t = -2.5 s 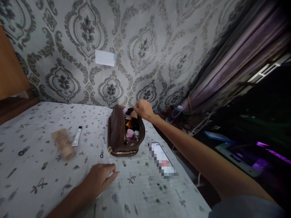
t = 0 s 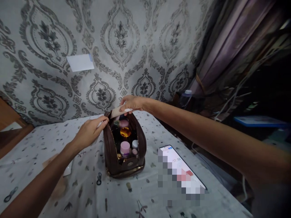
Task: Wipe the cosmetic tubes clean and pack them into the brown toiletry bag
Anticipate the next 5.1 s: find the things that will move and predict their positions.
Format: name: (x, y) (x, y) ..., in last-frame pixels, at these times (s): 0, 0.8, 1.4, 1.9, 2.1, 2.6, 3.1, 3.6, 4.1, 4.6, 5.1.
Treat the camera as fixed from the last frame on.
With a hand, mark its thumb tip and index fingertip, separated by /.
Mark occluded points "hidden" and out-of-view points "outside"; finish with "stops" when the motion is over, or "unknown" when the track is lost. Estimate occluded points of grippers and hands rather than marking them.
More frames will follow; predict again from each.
cream tube with white cap: (119, 111) (113, 115) (113, 116) (113, 118) (112, 119) stops
small white tube with black cap: (69, 169) (69, 169) (69, 169) (69, 169) (69, 169) (69, 169) (69, 169) (69, 169) (69, 169) (69, 169) (74, 162)
white wipe: (100, 124) (100, 124) (101, 125) (100, 125) (100, 125) (100, 125) (98, 128) (99, 128) (97, 128) (42, 150) (75, 150)
left hand: (108, 121)/(110, 123) (108, 121)/(110, 121) (109, 121)/(111, 120) (108, 121)/(109, 120) (108, 121)/(109, 120) (107, 122)/(109, 117) (105, 123)/(106, 118) (105, 124)/(107, 119) (104, 124)/(107, 119) (51, 144)/(55, 145) (76, 154)/(79, 146)
right hand: (119, 112)/(118, 108) (113, 118)/(114, 117) (113, 120)/(113, 119) (112, 119)/(113, 119) (112, 121)/(114, 120) (113, 123)/(112, 122) (120, 115)/(116, 116) (120, 120)/(116, 119) (116, 118)/(118, 119) (109, 126)/(104, 123) (77, 203)/(77, 195)

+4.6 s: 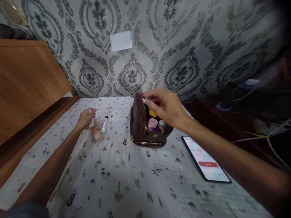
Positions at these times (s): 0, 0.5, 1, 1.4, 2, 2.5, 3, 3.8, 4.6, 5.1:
small white tube with black cap: (105, 125) (109, 126) (115, 148) (112, 151) (113, 145) (122, 149) (121, 144) (111, 141) (119, 143) (118, 141)
white wipe: (90, 112) (110, 118) (103, 146) (100, 153) (108, 156) (113, 161) (107, 151) (113, 157) (106, 150) (108, 145)
left hand: (96, 109)/(97, 111) (111, 121)/(112, 116) (115, 130)/(108, 138) (111, 131)/(106, 142) (122, 141)/(118, 145) (124, 151)/(127, 151) (118, 138)/(114, 143) (119, 137)/(116, 140) (115, 132)/(114, 134) (105, 125)/(108, 132)
right hand: (146, 101)/(142, 98) (114, 147)/(114, 144) (116, 156)/(117, 158) (113, 158)/(113, 160) (116, 153)/(119, 152) (122, 149)/(123, 146) (128, 145)/(130, 148) (114, 157)/(118, 158) (127, 146)/(128, 145) (123, 150)/(128, 150)

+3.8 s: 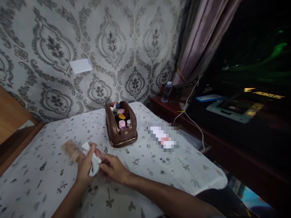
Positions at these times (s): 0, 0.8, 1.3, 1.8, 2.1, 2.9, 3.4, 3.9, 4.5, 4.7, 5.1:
small white tube with black cap: (91, 152) (98, 151) (96, 149) (101, 164) (92, 159) (99, 163) (102, 156) (112, 150) (114, 148) (125, 121) (118, 105)
white wipe: (95, 165) (87, 163) (89, 158) (99, 164) (79, 152) (93, 160) (93, 161) (99, 159) (97, 161) (98, 159) (101, 159)
left hand: (96, 144)/(96, 149) (93, 142)/(93, 145) (81, 140)/(86, 146) (102, 153)/(103, 155) (79, 143)/(81, 148) (88, 149)/(92, 149) (100, 159)/(102, 155) (105, 155)/(103, 153) (99, 148)/(103, 150) (99, 147)/(102, 149) (103, 149)/(106, 152)
right hand: (96, 165)/(101, 165) (105, 149)/(107, 149) (103, 154)/(108, 153) (96, 169)/(104, 166) (101, 160)/(108, 159) (100, 167)/(102, 164) (108, 153)/(110, 150) (107, 152)/(109, 153) (106, 153)/(110, 152) (119, 122)/(118, 119) (121, 112)/(120, 111)

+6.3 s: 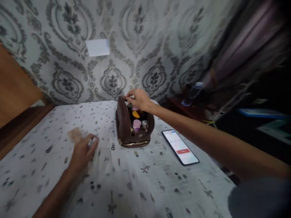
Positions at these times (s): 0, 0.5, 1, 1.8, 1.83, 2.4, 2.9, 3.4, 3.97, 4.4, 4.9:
large peach cosmetic tube: (76, 136) (78, 142) (87, 154) (95, 157) (94, 157) (102, 157) (102, 158) (97, 158) (100, 166) (102, 164) (101, 160)
white wipe: (92, 142) (71, 143) (65, 143) (114, 158) (116, 158) (104, 161) (84, 153) (117, 173) (79, 162) (87, 160) (86, 164)
left hand: (96, 140)/(95, 143) (69, 134)/(70, 138) (67, 134)/(64, 134) (112, 159)/(117, 154) (113, 160)/(119, 154) (105, 162)/(111, 156) (82, 155)/(88, 149) (110, 178)/(120, 167) (75, 168)/(83, 155) (85, 164)/(90, 154) (82, 167)/(89, 158)
right hand: (127, 99)/(125, 101) (74, 157)/(83, 145) (95, 160)/(97, 147) (113, 164)/(115, 156) (113, 164)/(116, 157) (115, 165)/(116, 160) (114, 164)/(114, 159) (115, 166)/(112, 162) (108, 167)/(113, 169) (108, 176)/(111, 165) (111, 174)/(109, 160)

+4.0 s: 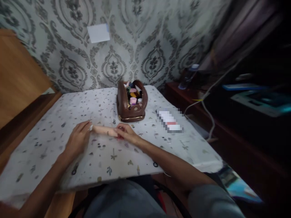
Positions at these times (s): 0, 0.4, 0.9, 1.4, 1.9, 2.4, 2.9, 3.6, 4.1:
white wipe: (90, 127) (95, 128) (95, 129) (109, 134) (97, 126) (107, 130) (92, 127) (95, 122) (104, 125)
left hand: (88, 130)/(92, 123) (95, 130)/(97, 125) (93, 131)/(97, 126) (107, 131)/(113, 127) (94, 126)/(101, 120) (103, 132)/(109, 129) (89, 128)/(93, 124) (92, 124)/(96, 119) (101, 127)/(106, 121)
right hand: (112, 129)/(116, 132) (112, 137)/(114, 131) (114, 136)/(112, 127) (115, 136)/(114, 122) (115, 135)/(111, 130) (115, 135)/(114, 131) (116, 135)/(112, 128) (113, 134)/(114, 132) (114, 132)/(114, 128)

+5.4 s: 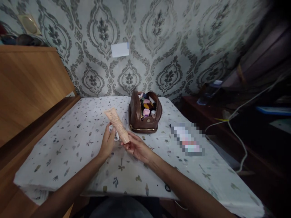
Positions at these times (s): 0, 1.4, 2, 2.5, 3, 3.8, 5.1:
large peach cosmetic tube: (117, 125) (129, 127) (148, 99) (149, 92) (150, 97) (151, 105) (159, 100)
white wipe: (114, 133) hidden (127, 128) (125, 137) stops
left hand: (113, 127)/(113, 122) (131, 132)/(130, 133) (132, 122)/(133, 127) (128, 127)/(129, 132) (129, 127)/(129, 133) (131, 128)/(130, 134) (131, 129)/(129, 134)
right hand: (128, 135)/(123, 133) (128, 132)/(126, 128) (147, 108)/(149, 98) (150, 100)/(148, 95) unknown

